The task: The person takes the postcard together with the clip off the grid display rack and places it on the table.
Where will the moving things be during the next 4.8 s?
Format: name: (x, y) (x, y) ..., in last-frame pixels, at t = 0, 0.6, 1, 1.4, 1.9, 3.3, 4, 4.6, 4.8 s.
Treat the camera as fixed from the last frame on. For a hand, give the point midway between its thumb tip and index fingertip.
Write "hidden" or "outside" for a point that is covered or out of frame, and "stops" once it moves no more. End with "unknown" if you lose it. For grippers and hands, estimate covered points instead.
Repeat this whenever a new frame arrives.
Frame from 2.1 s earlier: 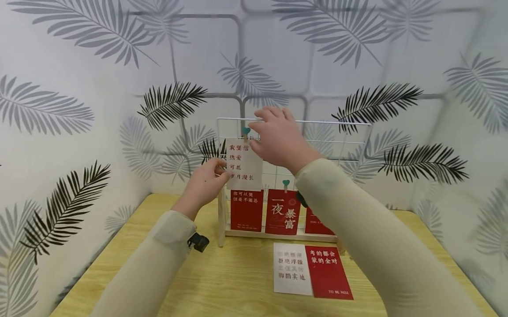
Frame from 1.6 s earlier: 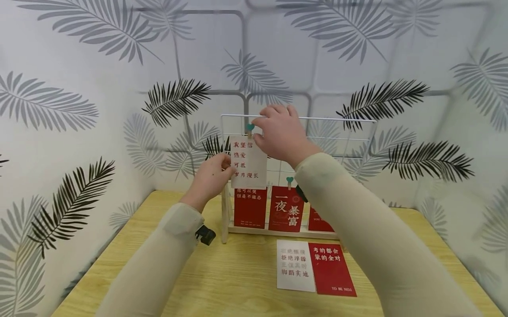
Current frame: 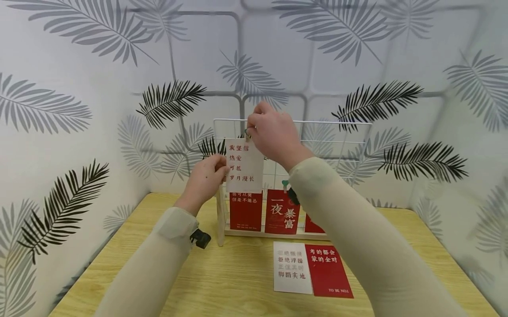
white postcard with red text: (245, 166) (246, 176) (254, 192) (254, 202) (253, 218) (254, 257) (254, 262) (257, 263) (259, 263)
teal heart clip: (248, 135) (250, 136) (259, 153) (275, 168) (290, 181) (368, 229) (377, 245) (376, 256) (376, 258)
left hand: (232, 166) (233, 177) (240, 192) (241, 199) (241, 213) (241, 249) (242, 251) stops
right hand: (251, 132) (254, 134) (264, 152) (277, 165) (292, 179) (360, 221) (369, 236) (368, 246) (367, 247)

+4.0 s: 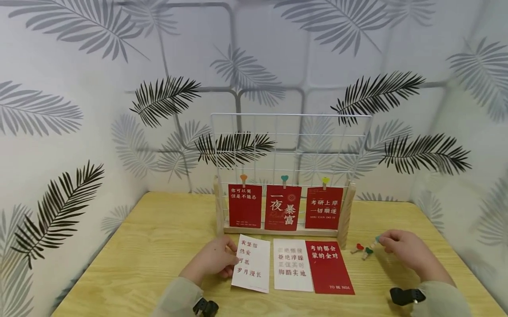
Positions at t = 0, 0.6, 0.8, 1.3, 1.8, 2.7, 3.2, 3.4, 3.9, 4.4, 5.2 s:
teal heart clip: (377, 241) (376, 253) (376, 255) (380, 258) (380, 258) (380, 258) (380, 258) (380, 258) (380, 258) (380, 258) hidden
left hand: (241, 250) (243, 247) (243, 249) (245, 246) (249, 236) (262, 222) (268, 219) (271, 219) (286, 217) (300, 214) (305, 210)
right hand: (370, 232) (368, 241) (368, 243) (367, 231) (364, 219) (354, 206) (345, 197) (341, 192) (335, 185) (327, 179) (322, 178)

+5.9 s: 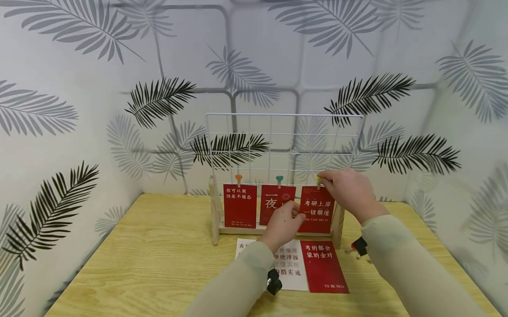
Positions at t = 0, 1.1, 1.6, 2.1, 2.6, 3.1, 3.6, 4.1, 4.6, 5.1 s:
red "YOU CAN DO IT" postcard: (317, 210) (317, 212) (318, 213) (316, 214) (313, 218) (303, 223) (295, 231) (279, 233) (260, 235) (235, 240)
yellow heart clip: (319, 181) (319, 183) (320, 183) (321, 183) (323, 182) (326, 189) (330, 193) (334, 200) (343, 208) (354, 220)
left hand: (301, 208) (300, 208) (300, 208) (299, 209) (295, 213) (286, 218) (278, 225) (264, 228) (247, 229) (223, 232)
right hand: (315, 178) (315, 178) (317, 179) (319, 179) (321, 178) (324, 185) (327, 190) (331, 197) (339, 205) (348, 213)

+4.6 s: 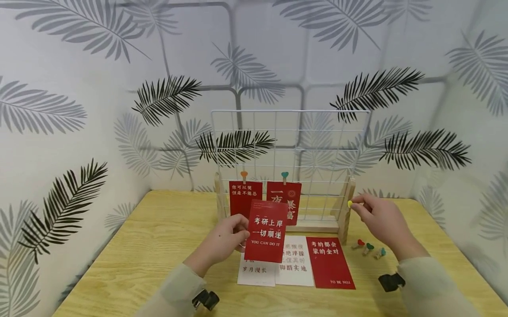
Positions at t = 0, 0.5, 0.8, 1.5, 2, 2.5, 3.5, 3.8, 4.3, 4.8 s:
red "YOU CAN DO IT" postcard: (266, 232) (241, 234) (228, 239) (215, 256) (214, 262) (214, 265) (219, 267) stops
yellow heart clip: (349, 205) (360, 216) (366, 223) (378, 240) (385, 249) (385, 253) stops
left hand: (253, 225) (229, 229) (219, 232) (206, 248) (207, 253) (209, 254) (207, 250) (210, 243) (219, 232) (227, 225)
right hand: (345, 202) (354, 210) (359, 215) (368, 232) (377, 238) (377, 243) (378, 239) (374, 232) (363, 227) (349, 220)

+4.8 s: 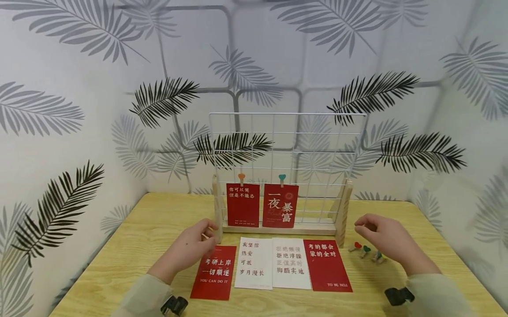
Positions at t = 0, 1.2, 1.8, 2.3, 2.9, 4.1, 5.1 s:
left hand: (224, 227) (251, 219) (261, 211) (264, 209) (267, 205) stops
right hand: (346, 222) (308, 198) (290, 186) (282, 180) stops

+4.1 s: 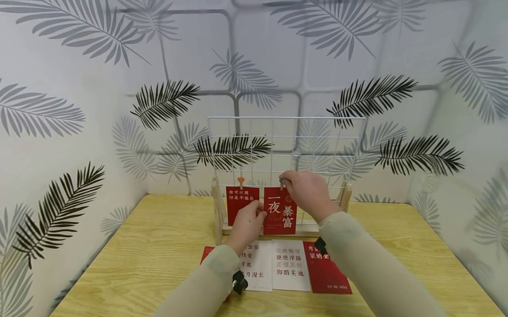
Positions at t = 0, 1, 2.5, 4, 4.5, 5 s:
red "一夜暴富" postcard: (280, 210) (280, 213) (269, 216) (223, 222) (204, 223) (195, 229)
teal heart clip: (282, 184) (283, 185) (289, 185) (306, 192) (321, 196) (338, 206)
left hand: (267, 206) (267, 208) (257, 211) (213, 218) (196, 219) (188, 223)
right hand: (280, 179) (281, 181) (289, 180) (303, 187) (317, 190) (335, 199)

